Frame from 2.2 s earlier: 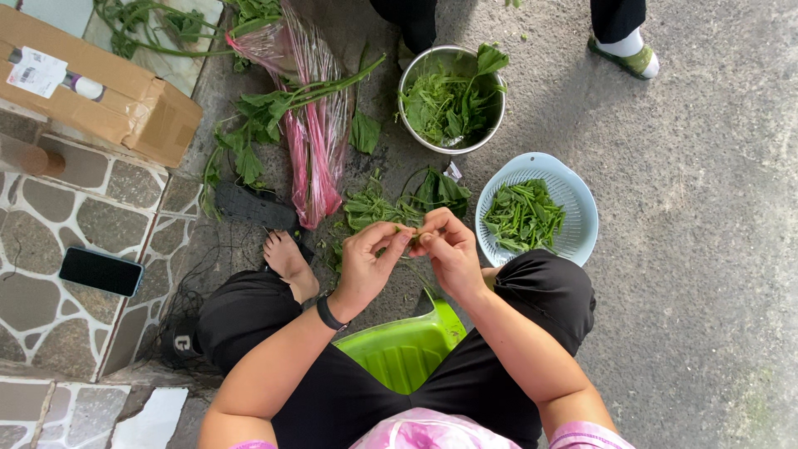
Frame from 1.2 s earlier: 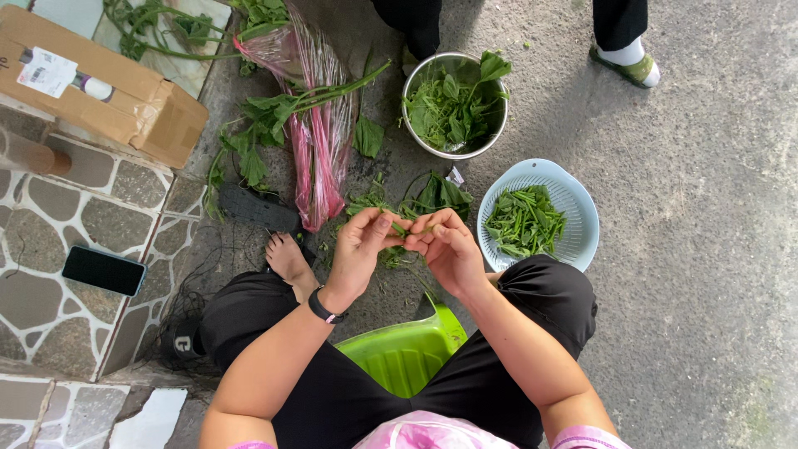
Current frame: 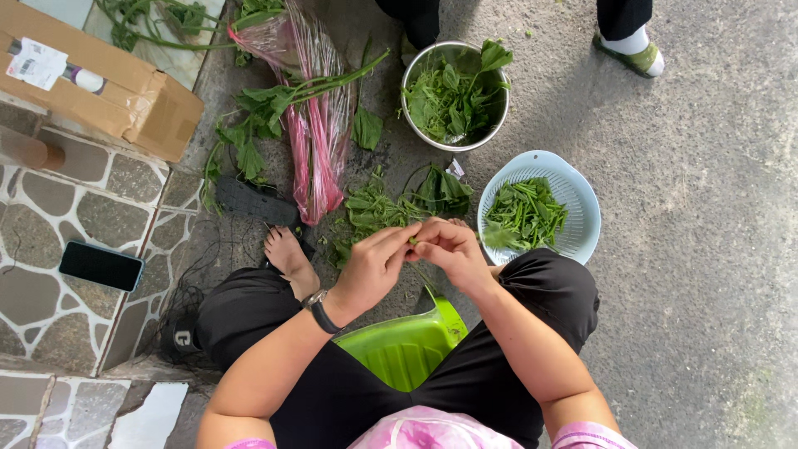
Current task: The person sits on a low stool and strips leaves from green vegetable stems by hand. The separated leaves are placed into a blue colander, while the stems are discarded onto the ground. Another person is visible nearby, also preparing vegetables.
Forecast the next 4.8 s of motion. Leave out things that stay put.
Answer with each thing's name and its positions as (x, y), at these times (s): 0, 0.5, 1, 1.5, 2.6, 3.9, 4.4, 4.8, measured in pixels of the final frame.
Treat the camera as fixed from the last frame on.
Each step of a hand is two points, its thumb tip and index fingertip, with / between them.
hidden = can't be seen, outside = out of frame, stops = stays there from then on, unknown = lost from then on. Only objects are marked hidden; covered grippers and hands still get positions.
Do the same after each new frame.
leafy green vegetable stem: (411, 242) (407, 248) (406, 245) (407, 231) (412, 242) (352, 214) (416, 232) (414, 241)
left hand: (407, 241)/(422, 225) (406, 235)/(418, 233) (395, 225)/(409, 227) (407, 234)/(410, 226) (424, 251)/(419, 236) (411, 245)/(417, 241) (409, 238)/(420, 220) (423, 248)/(419, 251)
right hand: (411, 251)/(411, 249) (413, 248)/(413, 249) (421, 252)/(419, 254) (427, 244)/(424, 245) (423, 245)/(421, 236) (422, 248)/(422, 248) (421, 239)/(420, 245) (413, 241)/(422, 247)

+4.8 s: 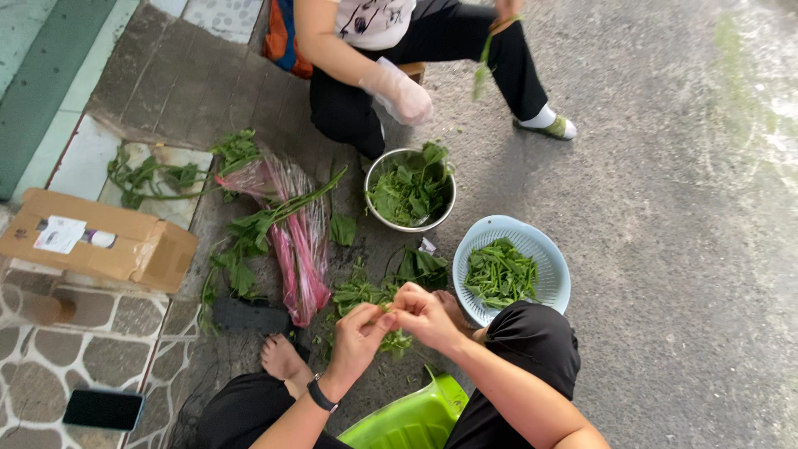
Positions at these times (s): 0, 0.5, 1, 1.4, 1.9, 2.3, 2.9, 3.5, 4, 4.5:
leafy green vegetable stem: (387, 314) (384, 321) (384, 322) (381, 315) (376, 312) (377, 315) (372, 315) (363, 309) (366, 313) (259, 300)
left hand: (393, 318)/(392, 323) (382, 308)/(383, 321) (383, 308)/(374, 328) (372, 298)/(378, 306) (364, 294)/(373, 299) (375, 297)/(376, 308) (365, 294)/(372, 313) (354, 291)/(364, 301) (359, 297)/(368, 305) (187, 282)/(185, 270)
right hand: (386, 315)/(396, 319) (384, 315)/(386, 319) (386, 315)/(397, 319) (387, 320)/(386, 319) (390, 321)/(391, 324) (380, 327)/(367, 327) (373, 323)/(369, 328) (378, 327)/(375, 341) (378, 325)/(377, 330) (398, 334)/(405, 338)

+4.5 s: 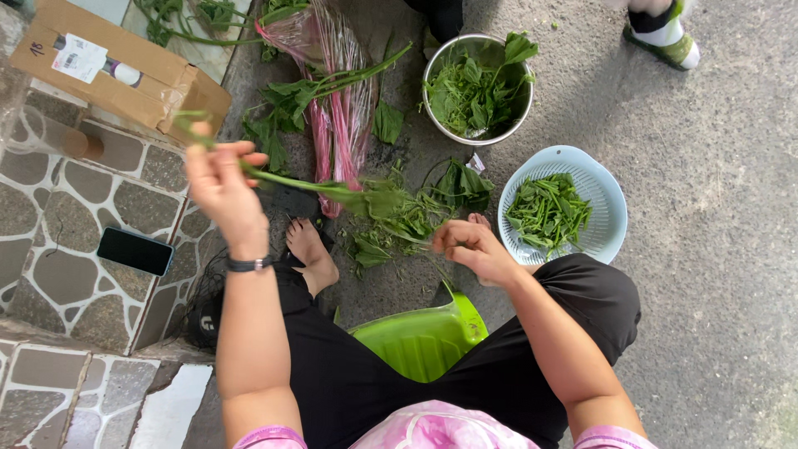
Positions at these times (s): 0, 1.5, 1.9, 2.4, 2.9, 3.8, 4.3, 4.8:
leafy green vegetable stem: (299, 183) (431, 231) (427, 250) (426, 251) (429, 234) (381, 186) (411, 211) (387, 215)
left hand: (222, 144)/(220, 129) (420, 230)/(436, 209) (419, 228)/(436, 213) (430, 225)/(438, 212) (415, 211)/(426, 214) (323, 161)/(324, 139) (387, 206)/(400, 200) (424, 229)/(443, 223)
right hand: (441, 253)/(447, 260) (435, 229)/(431, 232) (428, 238)/(429, 236) (426, 234)/(427, 232) (433, 238)/(431, 238) (489, 202)/(490, 215) (426, 245)/(427, 227) (436, 240)/(433, 242)

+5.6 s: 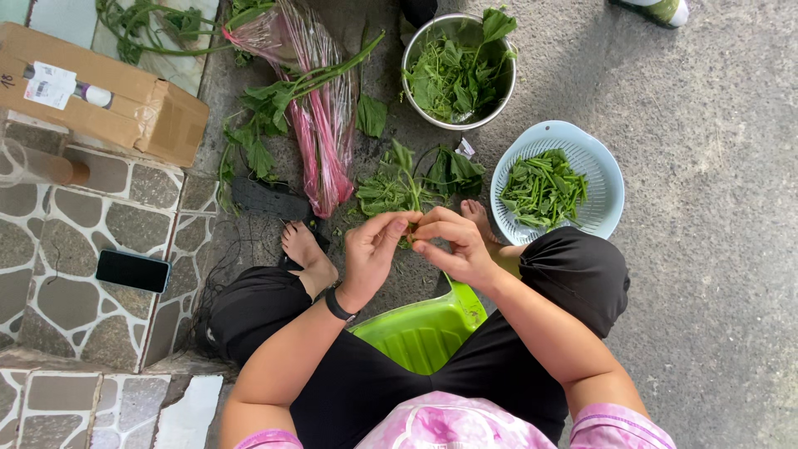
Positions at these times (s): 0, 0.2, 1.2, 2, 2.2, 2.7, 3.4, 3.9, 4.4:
leafy green vegetable stem: (409, 200) (408, 211) (382, 260) (406, 238) (409, 237) (412, 237) (411, 242) (413, 249) (391, 242)
left hand: (403, 219)/(414, 212) (385, 203)/(401, 198) (412, 225)/(419, 213) (415, 233)/(419, 226) (417, 236)/(420, 229) (416, 240)/(421, 234) (417, 249)/(421, 240) (417, 254)/(422, 245) (423, 283)/(430, 274)
right hand: (414, 244)/(414, 242) (409, 251)/(410, 249) (422, 225)/(417, 224) (419, 235)/(414, 218) (424, 230)/(418, 223) (429, 226)/(423, 221) (439, 219)/(429, 216) (420, 244)/(417, 223) (429, 227)/(421, 222)

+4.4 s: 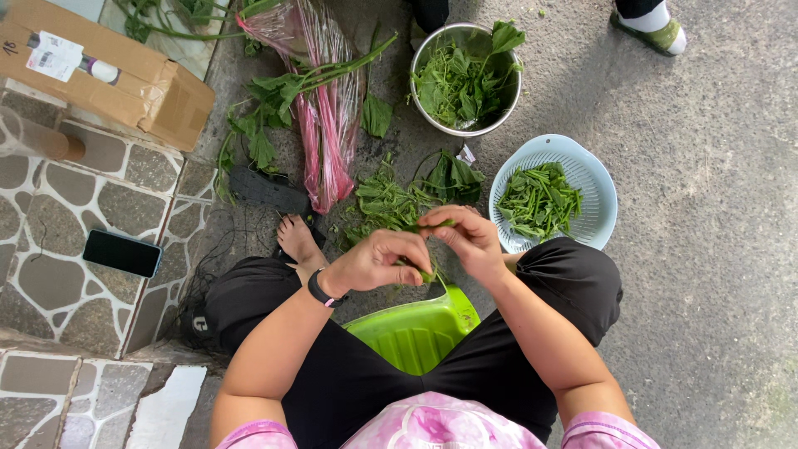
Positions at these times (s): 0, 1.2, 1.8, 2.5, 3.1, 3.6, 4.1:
leafy green vegetable stem: (397, 239) (377, 222) (396, 245) (393, 240) (380, 259) (401, 239) (408, 228)
left hand: (426, 281)/(434, 273) (407, 235)/(429, 226) (405, 212)/(413, 211) (392, 202)/(400, 199) (408, 219)/(410, 204) (416, 227)/(416, 195) (397, 194)/(404, 184)
right hand: (434, 227)/(427, 222) (431, 246)/(423, 239) (415, 260)/(411, 254) (422, 228)/(420, 222) (443, 226)/(441, 230) (467, 208)/(473, 199) (403, 241)/(416, 230)

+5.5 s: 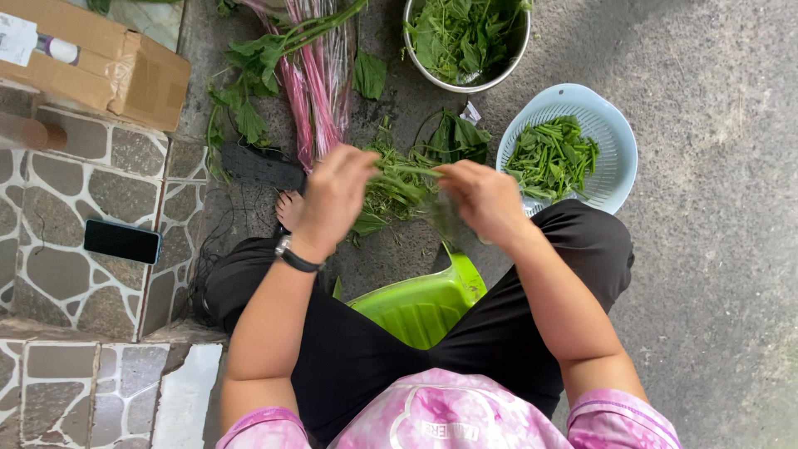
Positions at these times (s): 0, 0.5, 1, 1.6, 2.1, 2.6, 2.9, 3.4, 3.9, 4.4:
leafy green vegetable stem: (411, 172) (400, 189) (336, 184) (415, 196) (384, 170) (366, 191) (329, 192) (384, 207) (399, 187) (354, 185)
left hand: (372, 167)/(380, 157) (403, 179)/(401, 165) (406, 190)/(415, 178) (422, 199)/(425, 185) (326, 146)/(338, 142) (356, 164)/(357, 163) (402, 197)/(412, 193) (415, 204)/(423, 195) (379, 183)/(391, 179) (293, 143)/(313, 148)
right hand: (442, 181)/(437, 174) (407, 199)/(393, 197) (422, 191)/(420, 187) (424, 193)/(425, 193) (440, 181)/(441, 186) (419, 189)/(409, 174) (418, 198)/(418, 190) (420, 202)/(422, 203) (425, 194)/(427, 198) (420, 205)/(416, 187)

